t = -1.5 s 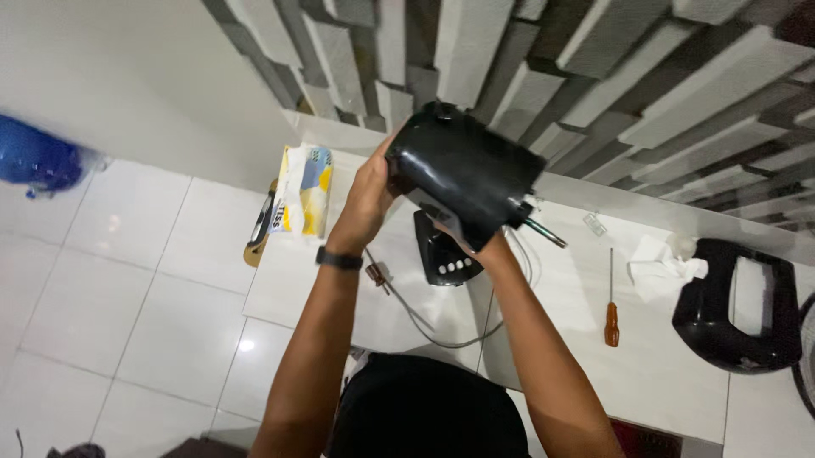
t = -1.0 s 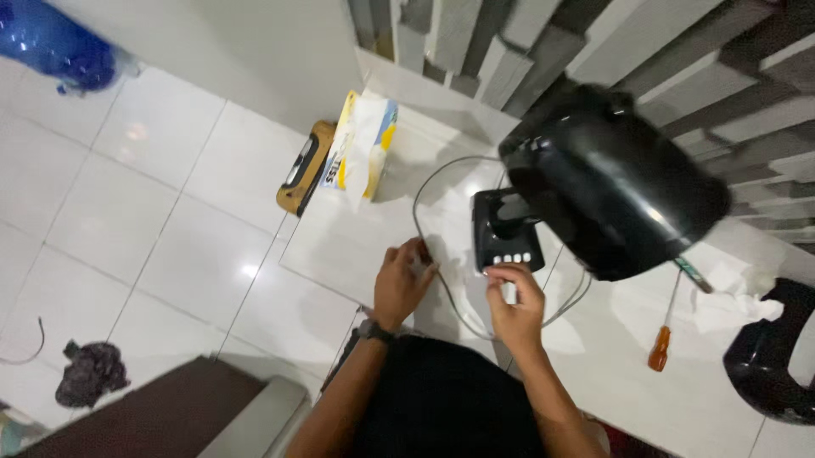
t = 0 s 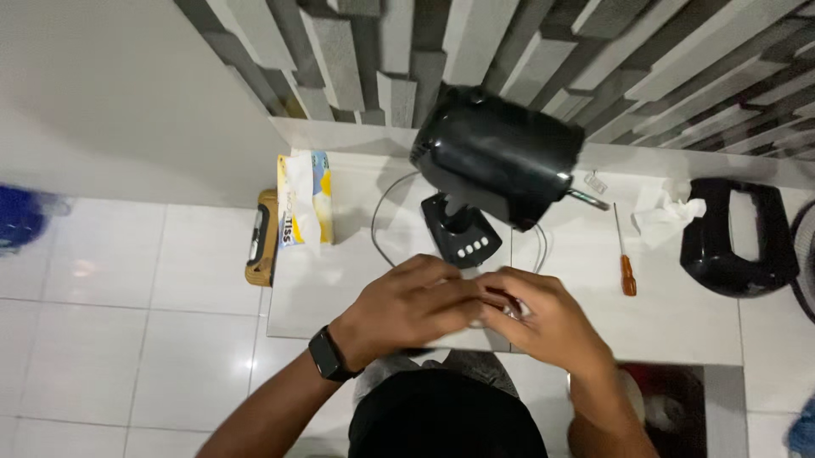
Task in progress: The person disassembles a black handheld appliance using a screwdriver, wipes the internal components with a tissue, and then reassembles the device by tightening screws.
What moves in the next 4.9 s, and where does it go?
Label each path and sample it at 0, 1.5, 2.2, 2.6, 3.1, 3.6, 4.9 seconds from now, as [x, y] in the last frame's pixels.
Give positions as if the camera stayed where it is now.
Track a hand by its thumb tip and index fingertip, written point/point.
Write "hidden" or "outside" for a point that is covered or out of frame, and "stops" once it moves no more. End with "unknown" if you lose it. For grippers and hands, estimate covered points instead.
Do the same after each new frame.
black fan motor with button stand: [490, 165] [493, 156] [494, 153] [495, 156] [496, 147] [495, 149] [488, 149]
stubby brown-handled screwdriver: [506, 303] [678, 175] [670, 172] [679, 166] [700, 158] [668, 170] [711, 164]
left hand: [459, 316]/[477, 303] [555, 186]/[549, 125] [556, 182]/[549, 128] [553, 179]/[547, 130] [554, 176]/[544, 128] [549, 176]/[540, 129] [547, 172]/[537, 129]
right hand: [477, 315]/[479, 284] [591, 196]/[607, 184] [580, 190]/[598, 179] [588, 191]/[610, 171] [598, 177]/[611, 180] [601, 172]/[625, 171] [595, 184]/[612, 158]

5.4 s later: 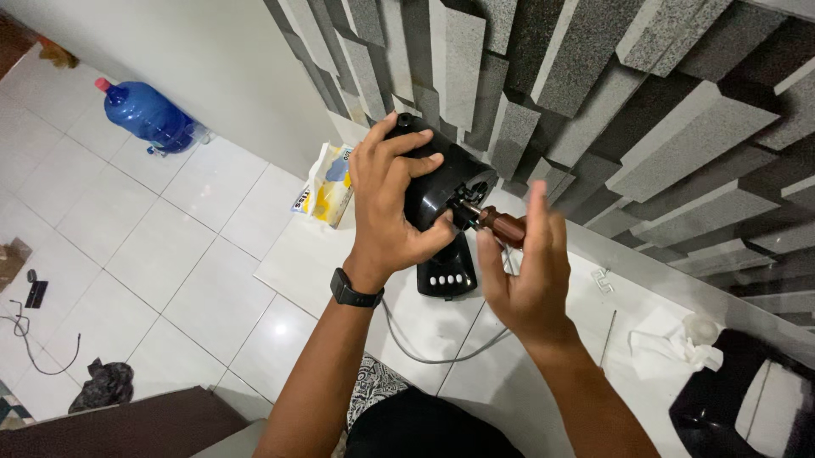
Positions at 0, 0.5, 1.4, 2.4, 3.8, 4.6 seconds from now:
stubby brown-handled screwdriver: [500, 225] [495, 221] [488, 232] [490, 233] [483, 234] [492, 237]
left hand: [445, 213]/[435, 164] [442, 212]/[433, 161] [428, 265]/[441, 173] [469, 233]/[440, 173] [470, 245]/[469, 215] [475, 242]/[468, 217]
right hand: [487, 235]/[536, 190] [496, 242]/[507, 213] [486, 251]/[500, 244] [489, 261]/[503, 251] [479, 267]/[480, 238] [487, 262]/[514, 225]

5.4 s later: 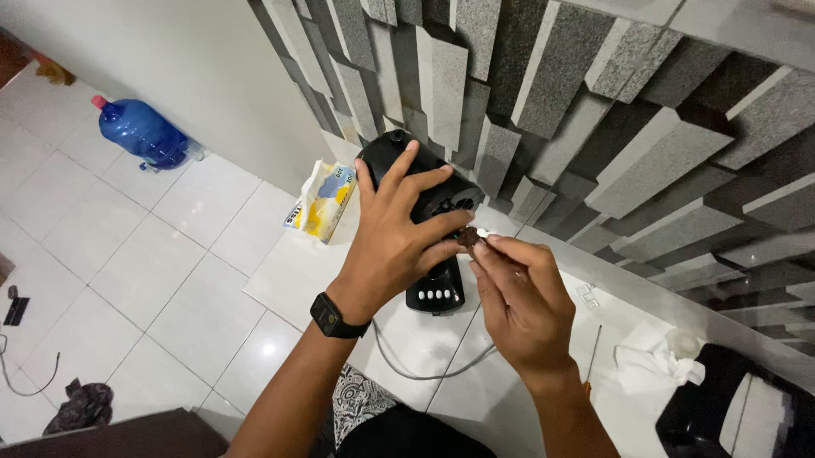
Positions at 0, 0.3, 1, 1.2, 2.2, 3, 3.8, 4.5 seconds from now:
right hand: [472, 263]/[479, 244] [476, 262]/[493, 235] [476, 264]/[484, 245] [475, 269]/[500, 230] [471, 269]/[476, 249] [481, 250]/[492, 232] [480, 265]/[491, 232] [468, 272]/[501, 217]

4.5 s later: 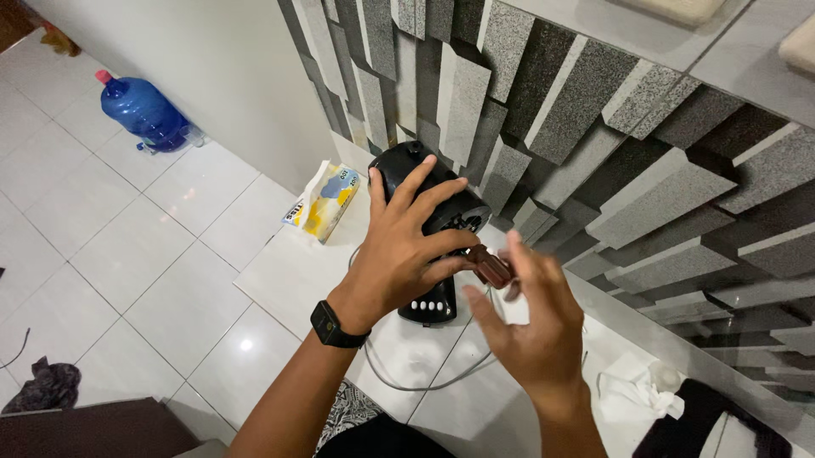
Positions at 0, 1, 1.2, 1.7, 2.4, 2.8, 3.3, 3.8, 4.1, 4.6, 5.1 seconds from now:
black fan motor with button stand: [446, 209] [449, 210] [452, 212] [429, 195] [431, 204] stops
left hand: [470, 267]/[472, 244] [455, 258]/[470, 241] [454, 257]/[469, 239] [457, 250]/[461, 238] [478, 280]/[483, 260] [490, 274]/[493, 256] [465, 289]/[464, 282] [474, 256]/[497, 272] [474, 256]/[498, 269] [475, 254]/[501, 273] [468, 252]/[497, 263]
right hand: [469, 288]/[507, 238] [480, 287]/[497, 264] [482, 277]/[502, 252] [471, 291]/[475, 272] [481, 288]/[483, 284] [485, 284]/[512, 261] [486, 273]/[493, 271] [485, 280]/[493, 265] [491, 278]/[505, 252] [491, 284]/[496, 260] [492, 284]/[498, 264]

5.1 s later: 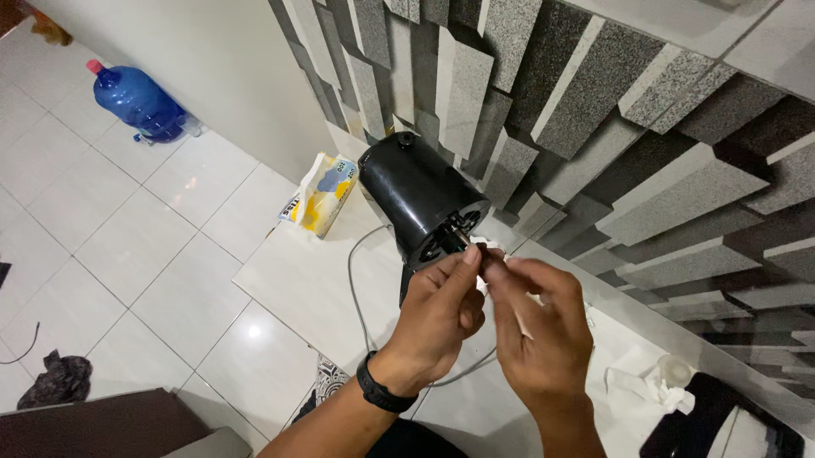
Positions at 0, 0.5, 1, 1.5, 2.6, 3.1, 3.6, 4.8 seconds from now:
stubby brown-handled screwdriver: [488, 260] [495, 267] [489, 267] [382, 271] [373, 259] [379, 260] [379, 258] [414, 250]
left hand: [468, 253]/[499, 263] [469, 249]/[502, 268] [468, 253]/[503, 269] [379, 275]/[408, 296] [382, 265]/[395, 229] [388, 266]/[398, 228] [388, 266]/[396, 224] [428, 262]/[408, 236]
right hand: [493, 289]/[499, 268] [489, 287]/[512, 256] [480, 308]/[492, 288] [453, 235]/[462, 226] [457, 228]/[472, 232] [462, 221]/[481, 230] stops

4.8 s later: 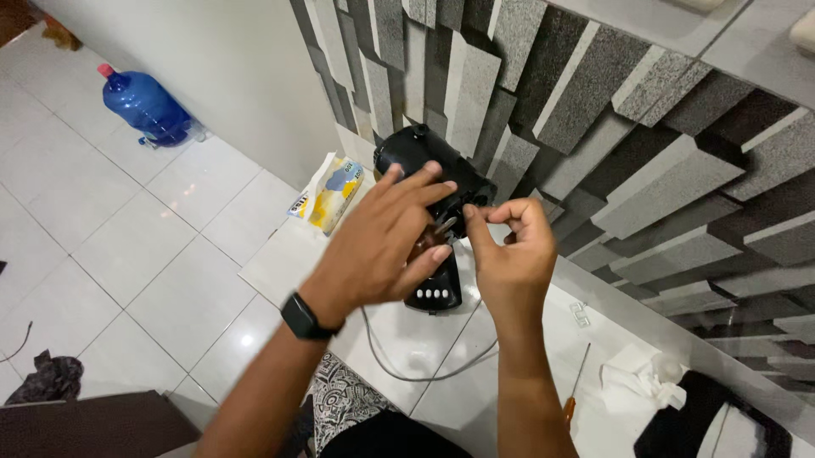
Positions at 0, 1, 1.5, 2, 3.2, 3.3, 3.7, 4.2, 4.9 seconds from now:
stubby brown-handled screwdriver: [430, 238] [410, 204] [405, 207] stops
left hand: [443, 248]/[425, 225] [425, 207]/[420, 205] [419, 207]/[425, 200] [419, 211]/[429, 197] [417, 212]/[422, 206] [416, 212]/[419, 209] [416, 210]/[416, 211] [419, 213]/[423, 209] [421, 214]/[428, 206]
right hand: [471, 211]/[492, 223] [468, 217]/[482, 238] [466, 219]/[490, 234] [469, 219]/[490, 235] [458, 217]/[481, 242] [459, 223]/[477, 242] [460, 222]/[482, 232] [471, 217]/[497, 228] [471, 219]/[496, 229]

